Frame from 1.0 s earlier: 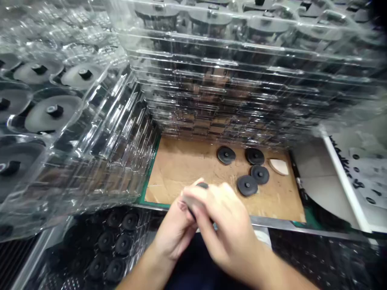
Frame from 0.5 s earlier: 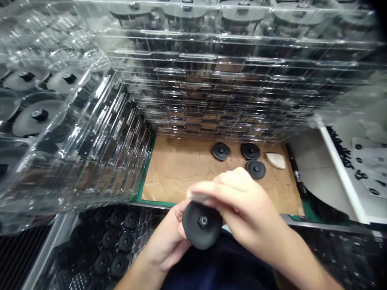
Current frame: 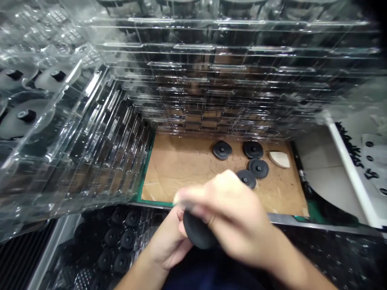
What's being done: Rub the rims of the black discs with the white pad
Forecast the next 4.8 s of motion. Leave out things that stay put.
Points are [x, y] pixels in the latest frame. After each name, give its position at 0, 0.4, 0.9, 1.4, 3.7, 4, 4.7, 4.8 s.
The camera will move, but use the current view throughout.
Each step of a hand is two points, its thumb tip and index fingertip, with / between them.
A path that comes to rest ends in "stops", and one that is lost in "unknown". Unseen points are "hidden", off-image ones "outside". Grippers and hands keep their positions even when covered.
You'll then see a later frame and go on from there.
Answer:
black disc with metal hub: [201, 228] [189, 203] [186, 197] [188, 200] hidden hidden [193, 198] [188, 201]
white wedge-shaped pad: [186, 205] [213, 192] [203, 188] [190, 223] hidden hidden [179, 214] [183, 227]
left hand: [207, 220]/[210, 201] [172, 208]/[192, 185] [172, 198]/[182, 176] [190, 204]/[191, 181] unknown
right hand: [202, 204]/[182, 201] [213, 196]/[208, 183] [204, 192]/[199, 186] [193, 217]/[176, 216] [199, 224]/[176, 235] [200, 213]/[180, 220] [205, 215]/[189, 204] [191, 225]/[173, 221]

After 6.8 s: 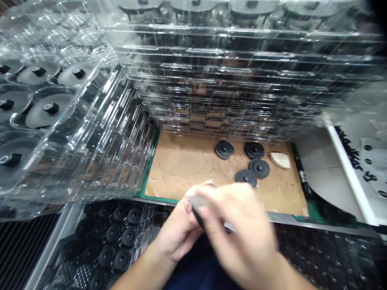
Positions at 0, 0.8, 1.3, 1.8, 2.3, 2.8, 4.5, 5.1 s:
black disc with metal hub: [202, 216] [208, 220] [213, 223] [212, 239] [210, 212] [205, 202] [202, 216] [200, 201]
white wedge-shaped pad: [197, 201] [202, 227] [242, 204] [205, 231] [255, 211] [193, 219] [223, 180] [190, 214]
right hand: [221, 209]/[208, 192] [211, 220]/[192, 234] [242, 204]/[235, 196] [225, 231]/[207, 239] [246, 208]/[236, 195] [213, 227]/[194, 216] [225, 182]/[213, 178] [202, 229]/[183, 215]

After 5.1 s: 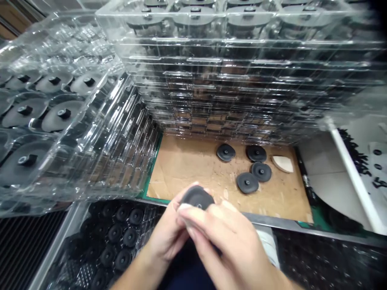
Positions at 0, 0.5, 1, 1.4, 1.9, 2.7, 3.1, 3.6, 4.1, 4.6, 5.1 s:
black disc with metal hub: [197, 202] [202, 210] [201, 226] [186, 216] [203, 216] [214, 242] [222, 233] [219, 230] [219, 232] [225, 245] [229, 251]
white wedge-shaped pad: [186, 214] [221, 215] [192, 201] [204, 186] stops
left hand: [196, 214]/[199, 187] [191, 228]/[204, 188] [210, 223]/[216, 202] [170, 212]/[202, 205] [209, 236]/[178, 176] [224, 281]/[198, 178] [229, 267]/[203, 186] [228, 252]/[210, 215] [227, 251]/[214, 218] outside/[215, 190] outside/[220, 193]
right hand: [197, 229]/[179, 215] [229, 218]/[212, 206] [211, 204]/[187, 208] [213, 187]/[206, 182] [230, 205]/[224, 201] [225, 256]/[240, 259] [238, 247]/[244, 249] [240, 242]/[240, 250] [238, 240]/[245, 246] [240, 260]/[247, 273] [245, 270]/[257, 280]

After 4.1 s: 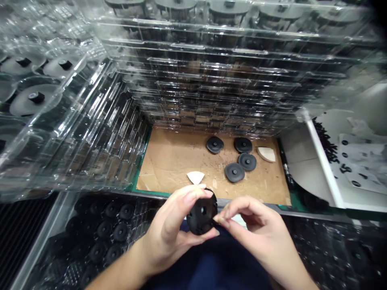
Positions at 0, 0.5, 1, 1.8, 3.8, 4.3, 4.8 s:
black disc with metal hub: [202, 211] [207, 223] [211, 228] [214, 234] hidden hidden hidden
black disc with metal hub: hidden hidden hidden hidden outside outside [239, 201]
left hand: [211, 230]/[193, 193] [217, 268]/[199, 174] [217, 273]/[204, 177] [219, 284]/[213, 180] unknown
right hand: [220, 220]/[226, 223] [221, 235]/[226, 245] [225, 242]/[234, 249] [225, 245]/[235, 252] outside outside [239, 219]/[242, 167]

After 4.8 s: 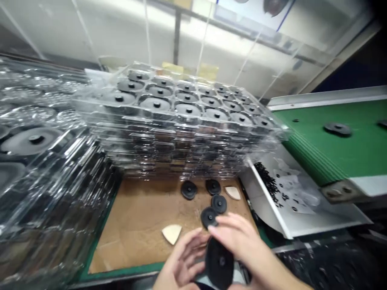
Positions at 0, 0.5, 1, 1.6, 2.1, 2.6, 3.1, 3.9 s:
white wedge-shaped pad: [172, 234] [172, 234] [169, 242] [160, 238] outside [203, 266] [197, 249] [191, 234]
black disc with metal hub: [220, 262] [161, 260] [136, 249] [154, 253] [165, 271] [187, 270] outside [160, 257]
right hand: [223, 287]/[216, 225] [158, 289]/[164, 231] [170, 248]/[170, 229] [163, 239]/[159, 230] outside [209, 268]/[197, 262] [187, 275]/[169, 288] [189, 236]/[185, 226]

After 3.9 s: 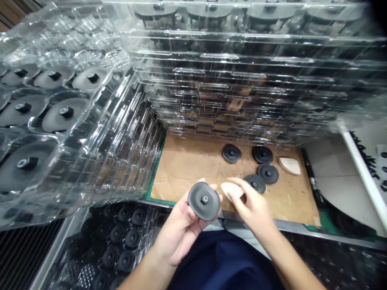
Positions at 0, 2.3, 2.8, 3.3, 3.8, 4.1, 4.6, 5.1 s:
white wedge-shaped pad: [232, 191] hidden [229, 193] [188, 223] [216, 196] [237, 210] [266, 204] hidden
black disc with metal hub: [204, 201] hidden [199, 202] [202, 204] [213, 224] [211, 221] [217, 230] [214, 238]
right hand: [229, 192]/[225, 183] [231, 215]/[205, 214] [223, 196]/[215, 188] [211, 227]/[191, 217] [228, 199]/[208, 199] [236, 206]/[226, 200] [260, 206]/[248, 190] [230, 217]/[205, 216]

